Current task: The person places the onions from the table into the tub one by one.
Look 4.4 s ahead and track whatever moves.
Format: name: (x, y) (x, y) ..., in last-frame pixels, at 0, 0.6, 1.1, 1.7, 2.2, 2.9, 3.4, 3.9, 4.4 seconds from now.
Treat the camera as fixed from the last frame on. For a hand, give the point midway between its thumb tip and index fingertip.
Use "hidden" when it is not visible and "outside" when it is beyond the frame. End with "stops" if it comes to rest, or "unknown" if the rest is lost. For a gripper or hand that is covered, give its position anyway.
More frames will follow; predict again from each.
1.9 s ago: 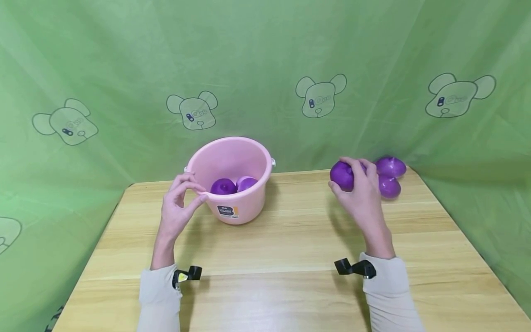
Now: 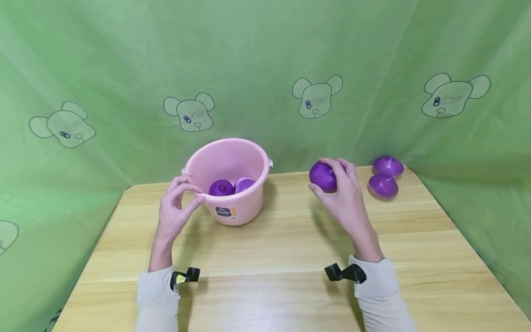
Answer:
purple onion: (324, 176) (319, 177) (316, 177) (307, 178) (301, 172) (292, 171) (285, 168) (279, 167) (276, 165)
right hand: (327, 172) (323, 173) (319, 174) (311, 175) (305, 171) (296, 170) (288, 167) (283, 166) (280, 165)

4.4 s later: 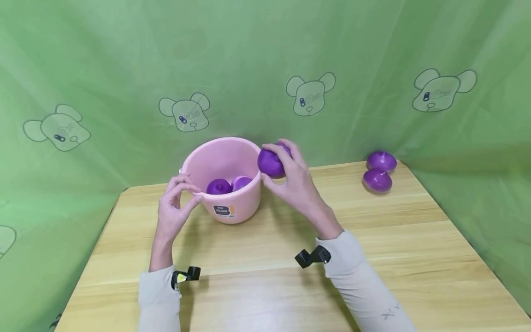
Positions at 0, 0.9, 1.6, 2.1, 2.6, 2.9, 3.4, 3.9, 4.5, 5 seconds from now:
purple onion: (272, 161) (252, 164) (240, 165) (236, 166) (213, 187) stops
right hand: (276, 162) (257, 162) (247, 164) (244, 166) (244, 170) (245, 173) (248, 175) (260, 174) (280, 171) (297, 165)

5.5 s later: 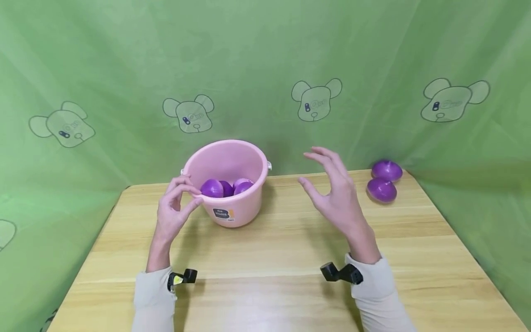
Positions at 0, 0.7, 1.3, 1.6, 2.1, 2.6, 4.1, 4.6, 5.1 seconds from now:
right hand: (315, 167) (342, 160) (356, 158) (363, 157) (375, 157) (383, 157) (389, 163) (391, 166) (394, 169)

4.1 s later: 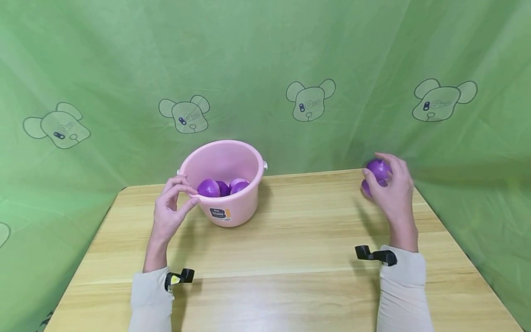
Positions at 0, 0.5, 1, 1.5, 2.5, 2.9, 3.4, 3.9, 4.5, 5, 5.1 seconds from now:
right hand: (382, 162) (384, 165) (387, 167) (389, 170) (390, 176) (389, 178) (388, 179) (386, 181) (383, 183) stops

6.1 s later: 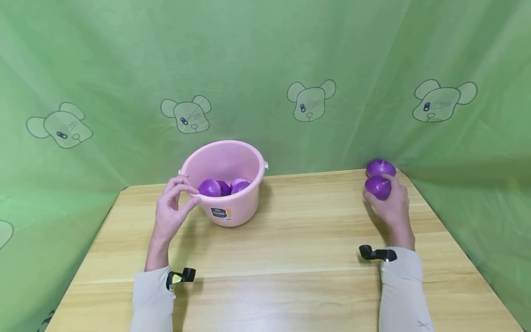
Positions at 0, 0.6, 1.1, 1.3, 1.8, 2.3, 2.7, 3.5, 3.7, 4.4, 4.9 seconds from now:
purple onion: (377, 187) (380, 184) (382, 181) (384, 179) (386, 177) (388, 174) (389, 172) (389, 168) (389, 168) (388, 163) (384, 161)
right hand: (386, 183) (389, 180) (391, 177) (392, 177) (395, 174) (397, 171) (398, 169) (398, 166) (398, 165) (395, 161) (391, 160)

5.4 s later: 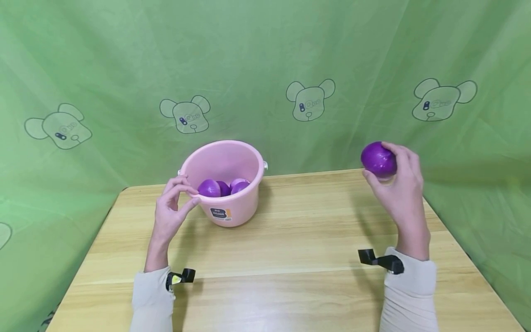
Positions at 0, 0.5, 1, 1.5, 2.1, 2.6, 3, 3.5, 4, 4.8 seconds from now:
purple onion: (378, 159) (374, 158) (367, 158) (357, 160) (348, 160) (342, 161) (334, 163) (327, 164) (318, 166) (304, 169)
right hand: (386, 158) (380, 158) (374, 160) (363, 161) (354, 162) (347, 163) (340, 165) (334, 167) (324, 169) (310, 172)

